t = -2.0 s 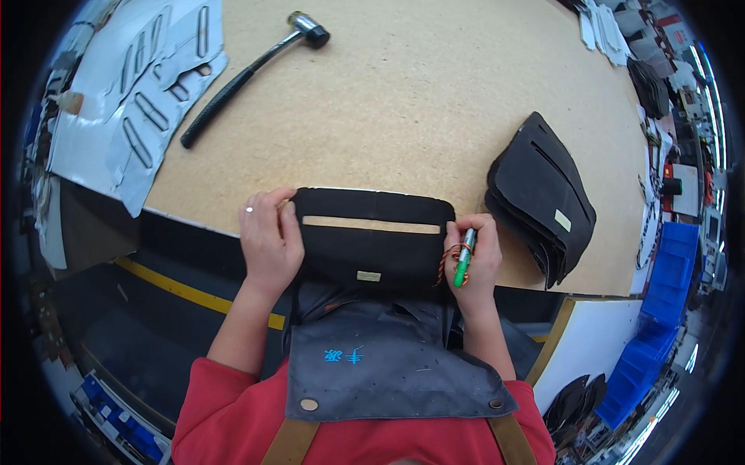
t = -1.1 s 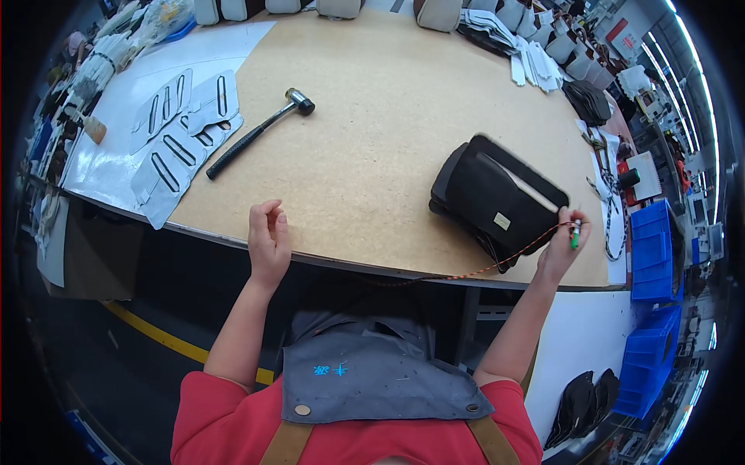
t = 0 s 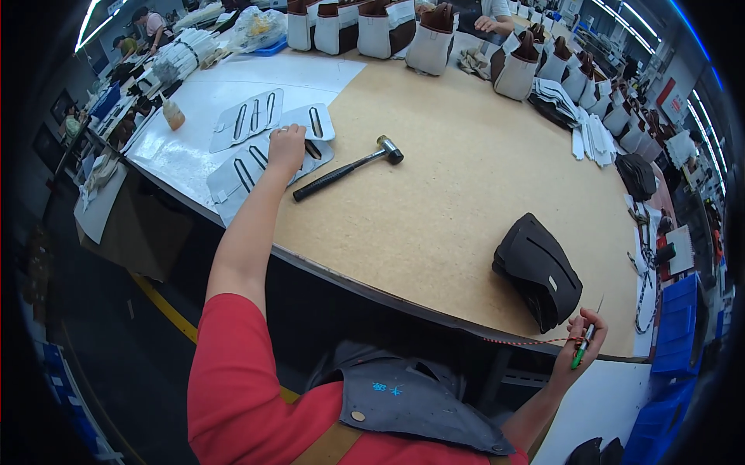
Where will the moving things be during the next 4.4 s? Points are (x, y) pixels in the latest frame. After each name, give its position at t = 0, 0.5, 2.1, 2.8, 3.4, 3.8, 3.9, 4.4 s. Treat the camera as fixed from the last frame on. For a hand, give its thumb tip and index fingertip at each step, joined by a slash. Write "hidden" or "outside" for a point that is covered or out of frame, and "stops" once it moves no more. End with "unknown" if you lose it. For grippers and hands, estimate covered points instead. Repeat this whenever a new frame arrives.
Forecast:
green-capped awl with braided cord: (584, 343) (511, 312) (456, 347) (479, 326) (481, 326) (481, 321) (474, 318) (495, 294)
black slotted panel with gray backing: (307, 122) (401, 262) (398, 271) stops
left hand: (299, 141)/(303, 138) (422, 309)/(423, 296) (425, 306)/(436, 295) (426, 297)/(438, 288) (422, 305)/(439, 293) stops
right hand: (580, 318)/(584, 313) (493, 298)/(496, 286) (442, 331)/(447, 323) (459, 316)/(464, 310) (460, 313)/(463, 310) (458, 307)/(460, 304) (455, 305)/(457, 302) (473, 289)/(471, 293)

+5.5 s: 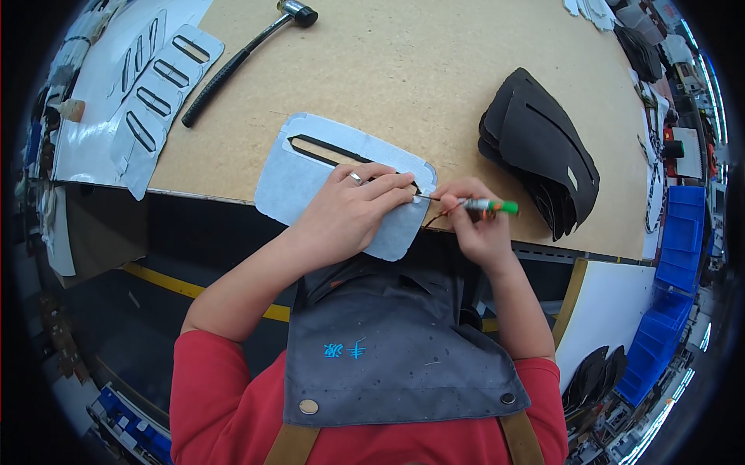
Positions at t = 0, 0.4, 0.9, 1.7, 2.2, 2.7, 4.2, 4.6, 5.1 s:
green-capped awl with braided cord: (477, 205) (515, 240) (510, 239) (471, 168) (450, 261) (471, 228) (455, 229) (491, 193) (486, 192)
black slotted panel with gray backing: (345, 184) (340, 179) (381, 143) (357, 149) stops
left hand: (378, 211)/(403, 197) (372, 182)/(398, 159) (340, 141)/(324, 132) (388, 210)/(399, 203) (389, 208)/(398, 203) (387, 208)/(402, 201) (387, 218)/(406, 201) (387, 214)/(410, 197) (389, 205)/(402, 173)
right hand: (438, 207)/(441, 202) (484, 227)/(488, 218) (483, 224)/(480, 217) (441, 171)/(437, 177) (427, 239)/(430, 234) (440, 217)/(441, 213) (429, 211)/(432, 212) (458, 185)/(456, 189) (453, 186)/(451, 190)

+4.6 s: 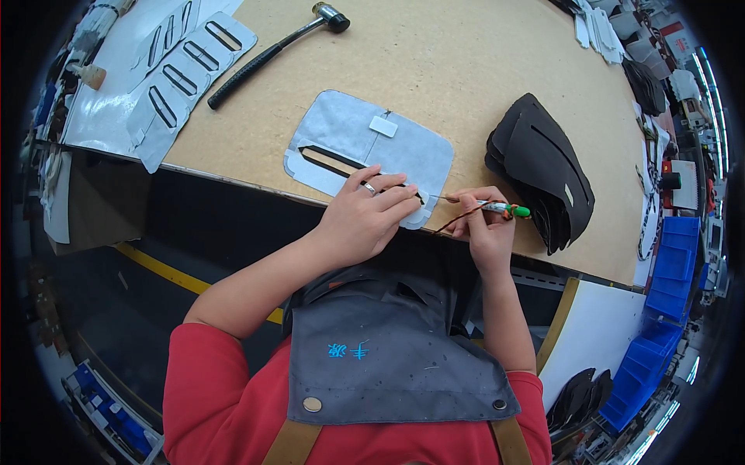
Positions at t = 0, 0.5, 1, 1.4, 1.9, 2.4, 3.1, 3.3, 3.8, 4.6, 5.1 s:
green-capped awl with braided cord: (492, 206) (488, 205) (483, 197) (464, 237) (471, 266) (431, 244) (446, 255) (502, 223) (478, 185) (631, 222) (617, 240)
black slotted panel with gray backing: (370, 156) (369, 156) (369, 155) (369, 157) (366, 154) (366, 152) (378, 157) (369, 184) (371, 179) (549, 139) (548, 164)
left hand: (393, 217)/(417, 203) (396, 208)/(412, 179) (386, 212)/(409, 207) (386, 215)/(409, 209) (387, 209)/(406, 206) (383, 206)/(407, 203) (326, 193)/(334, 161) (285, 150)/(285, 124) (299, 133)/(302, 113) (289, 129)/(293, 116) (224, 83)/(223, 74)
right hand: (463, 195)/(460, 199) (458, 197)/(455, 200) (452, 193)/(446, 197) (434, 228)/(436, 223) (441, 241)/(449, 227) (413, 231)/(423, 207) (429, 226)/(433, 214) (468, 188)/(473, 189) (455, 160)/(455, 165) (625, 183)/(625, 176) (614, 216)/(610, 211)

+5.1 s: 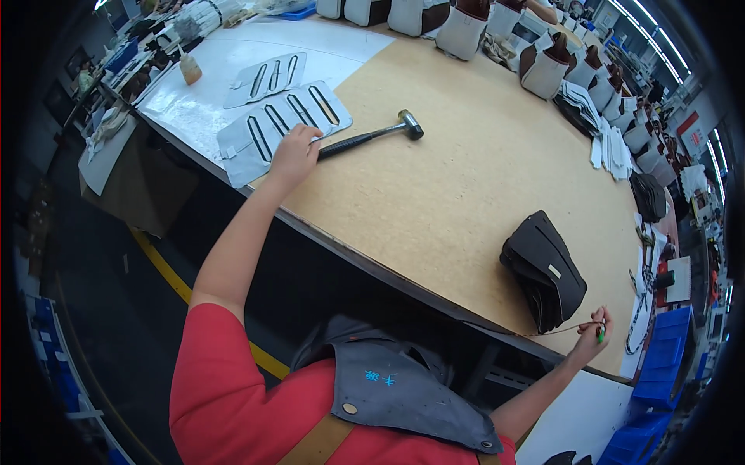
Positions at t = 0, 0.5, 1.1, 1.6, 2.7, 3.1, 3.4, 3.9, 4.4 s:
green-capped awl with braided cord: (602, 329) (603, 339) (551, 326) (489, 272) (475, 321) (468, 318) (473, 314) (461, 310) (491, 296)
black slotted panel with gray backing: (244, 149) (245, 146) (363, 191) (401, 249) stops
left hand: (318, 145)/(319, 137) (252, 180)/(246, 169) (375, 222)/(376, 214) (421, 284)/(429, 277) (424, 282)/(433, 277) (420, 284)/(431, 280) (421, 284)/(431, 277) (422, 288)/(435, 279) (416, 290)/(438, 277)
right hand: (600, 309)/(598, 306) (605, 317)/(606, 309) (544, 300)/(547, 285) (474, 271)/(468, 272) (448, 310)/(455, 304) (451, 303)/(454, 299) (454, 300)/(456, 295) (449, 294)/(452, 290) (473, 283)/(471, 287)

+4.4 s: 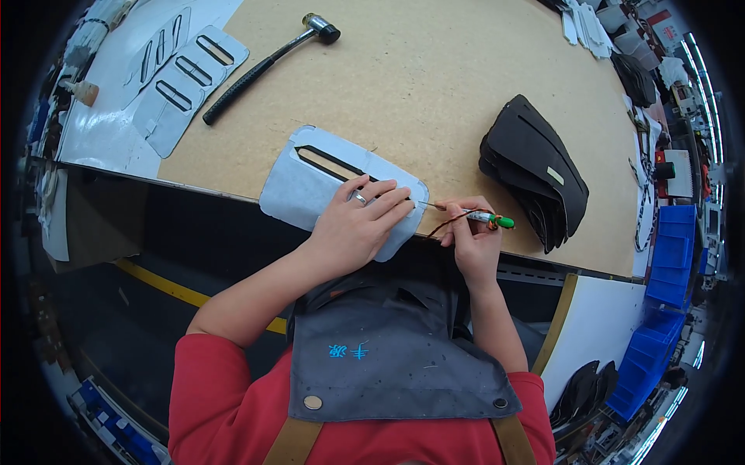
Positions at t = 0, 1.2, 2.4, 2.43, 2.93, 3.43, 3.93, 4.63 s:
green-capped awl with braided cord: (480, 216) (467, 229) (473, 213) (473, 210) (468, 188) (451, 266) (463, 239) (468, 236)
black slotted panel with gray backing: (342, 191) (345, 196) (360, 161) stops
left hand: (384, 227)/(406, 205) (371, 215)/(397, 206) (373, 213)/(385, 204) (378, 215)/(391, 206) (389, 219)/(399, 214) (390, 219)/(395, 215) (394, 217)/(400, 210) (389, 226)/(402, 216)
right hand: (453, 204)/(451, 208) (437, 219)/(435, 214) (445, 207)/(440, 207) (445, 204)/(439, 206) (440, 189)/(437, 193) (428, 247)/(431, 243) (433, 229)/(436, 224) (435, 225)/(436, 220)

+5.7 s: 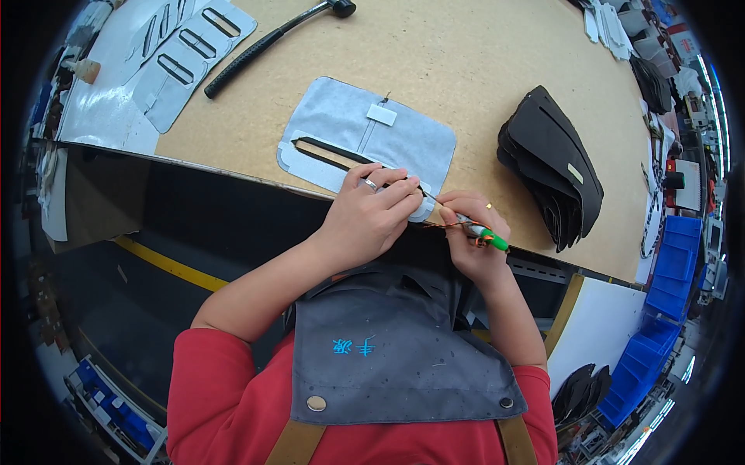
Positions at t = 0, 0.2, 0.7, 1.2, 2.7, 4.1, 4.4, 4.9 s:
green-capped awl with braided cord: (475, 228) (465, 233) (477, 219) (493, 189) (490, 254) (491, 186) (496, 186) (539, 220)
black slotted panel with gray backing: (368, 145) (368, 146) (368, 145) (367, 146) (367, 146) (377, 172) (380, 172) (427, 170)
left hand: (400, 213)/(416, 198) (400, 214)/(415, 198) (402, 215)/(417, 199) (399, 211)/(421, 190) (390, 201)/(409, 194) (303, 123)/(309, 101) (301, 123)/(305, 101) (294, 116)/(301, 99)
right hand: (440, 211)/(445, 208) (433, 216)/(440, 212) (442, 205)/(448, 203) (463, 182)/(461, 188) (446, 236)/(456, 224) (468, 156)/(467, 165) (472, 156)/(472, 168) (538, 172)/(536, 173)

